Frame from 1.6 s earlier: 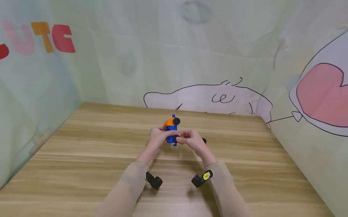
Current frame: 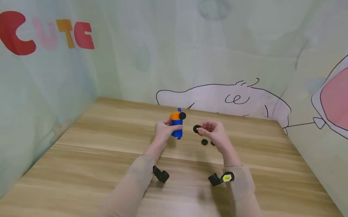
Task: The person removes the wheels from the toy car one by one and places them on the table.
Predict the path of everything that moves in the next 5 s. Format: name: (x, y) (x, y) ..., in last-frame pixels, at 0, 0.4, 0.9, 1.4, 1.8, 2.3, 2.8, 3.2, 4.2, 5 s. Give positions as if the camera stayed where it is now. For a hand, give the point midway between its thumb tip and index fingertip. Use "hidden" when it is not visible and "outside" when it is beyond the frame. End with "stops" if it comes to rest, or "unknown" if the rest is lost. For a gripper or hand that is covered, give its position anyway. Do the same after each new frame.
blue and orange toy car: (177, 124) (177, 121) (178, 123) (180, 125) (180, 125) (182, 126) (184, 129) (185, 131) (182, 134) (183, 136)
black toy wheel: (197, 128) (195, 135) (196, 140) stops
black toy wheel: (182, 116) (182, 113) (183, 114) (185, 116) (185, 117) (187, 118) (190, 122) (191, 124) (188, 128) (190, 130)
left hand: (171, 123) (172, 121) (173, 121) (175, 122) (176, 122) (178, 124) (180, 126) (181, 128) (181, 130) (183, 131)
right hand: (190, 128) (190, 133) (191, 139) (192, 139) (193, 129) (192, 121) (188, 122) (187, 122) (183, 126) (183, 128)

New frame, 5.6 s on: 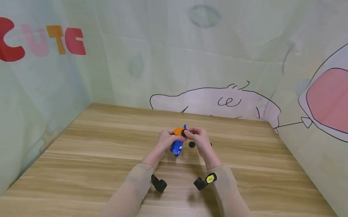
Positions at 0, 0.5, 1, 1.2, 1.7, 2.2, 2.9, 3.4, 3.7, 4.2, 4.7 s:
blue and orange toy car: (178, 140) (178, 141) (178, 140) (178, 139) (178, 139) (175, 135) (170, 130) stops
black toy wheel: (184, 133) (185, 132) (184, 132) (184, 131) (184, 131) (197, 120) (190, 130) (186, 137) (185, 140) (184, 143) (184, 144)
right hand: (178, 132) (179, 131) (178, 130) (179, 130) (179, 130) (191, 119) (184, 128) (180, 135) (179, 137) (177, 140) (178, 140)

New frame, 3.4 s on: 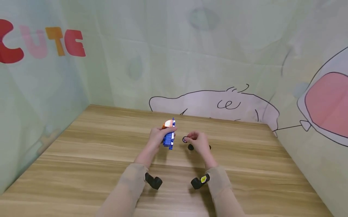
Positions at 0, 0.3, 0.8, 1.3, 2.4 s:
black toy wheel: (185, 139) (184, 142) (183, 146) stops

